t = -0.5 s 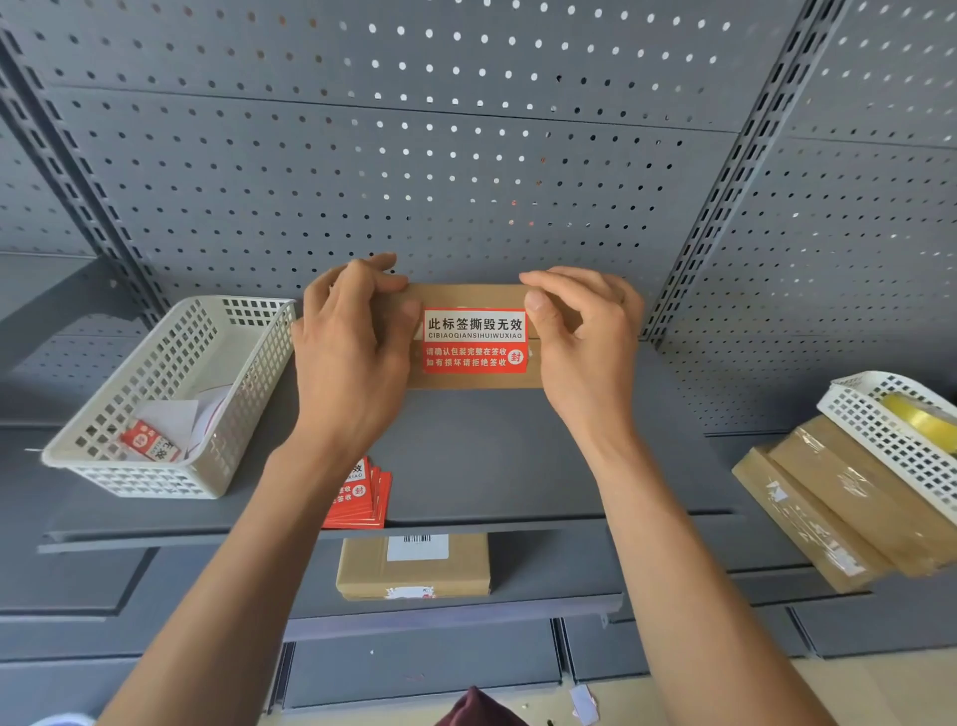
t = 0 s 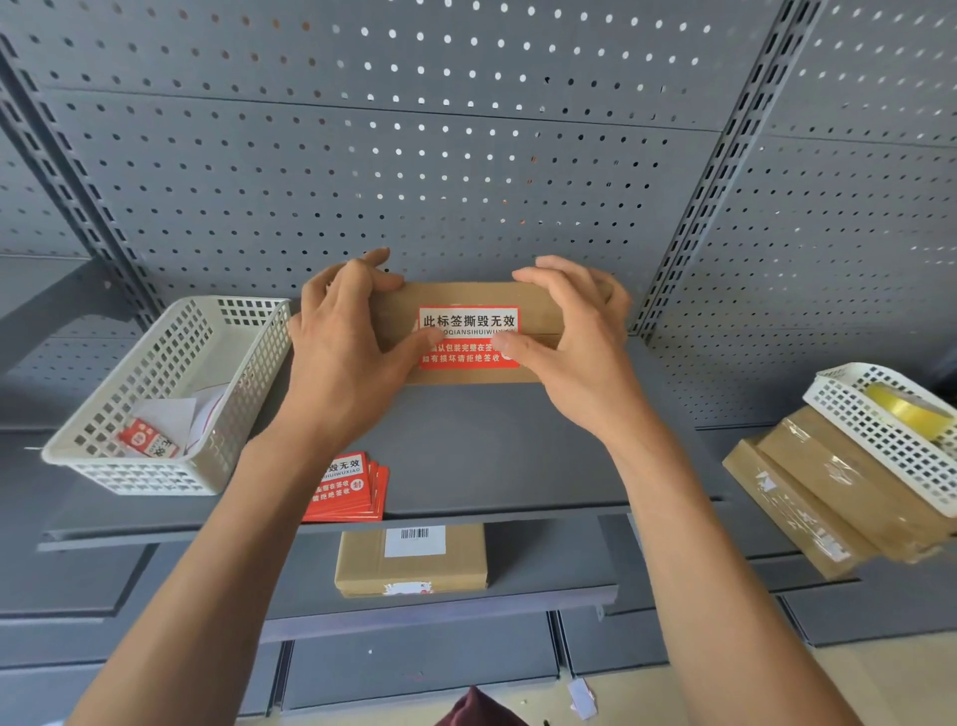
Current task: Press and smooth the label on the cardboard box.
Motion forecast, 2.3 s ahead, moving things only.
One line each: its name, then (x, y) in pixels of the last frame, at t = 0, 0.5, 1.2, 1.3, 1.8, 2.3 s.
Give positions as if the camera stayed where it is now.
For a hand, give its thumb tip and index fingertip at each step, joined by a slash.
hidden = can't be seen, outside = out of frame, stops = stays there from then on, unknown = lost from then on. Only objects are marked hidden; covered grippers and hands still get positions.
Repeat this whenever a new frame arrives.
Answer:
brown cardboard box with red and white label: (464, 334) (462, 348) (461, 363) (461, 365) (467, 381) (471, 386)
left hand: (440, 329)/(398, 285) (454, 358)/(392, 310) (433, 403)/(389, 312) (429, 405)/(390, 318) (423, 469)/(378, 370) (414, 475)/(406, 426)
right hand: (495, 330)/(516, 275) (474, 355)/(510, 299) (510, 410)/(516, 319) (514, 414)/(516, 326) (542, 463)/(520, 388) (570, 523)/(577, 435)

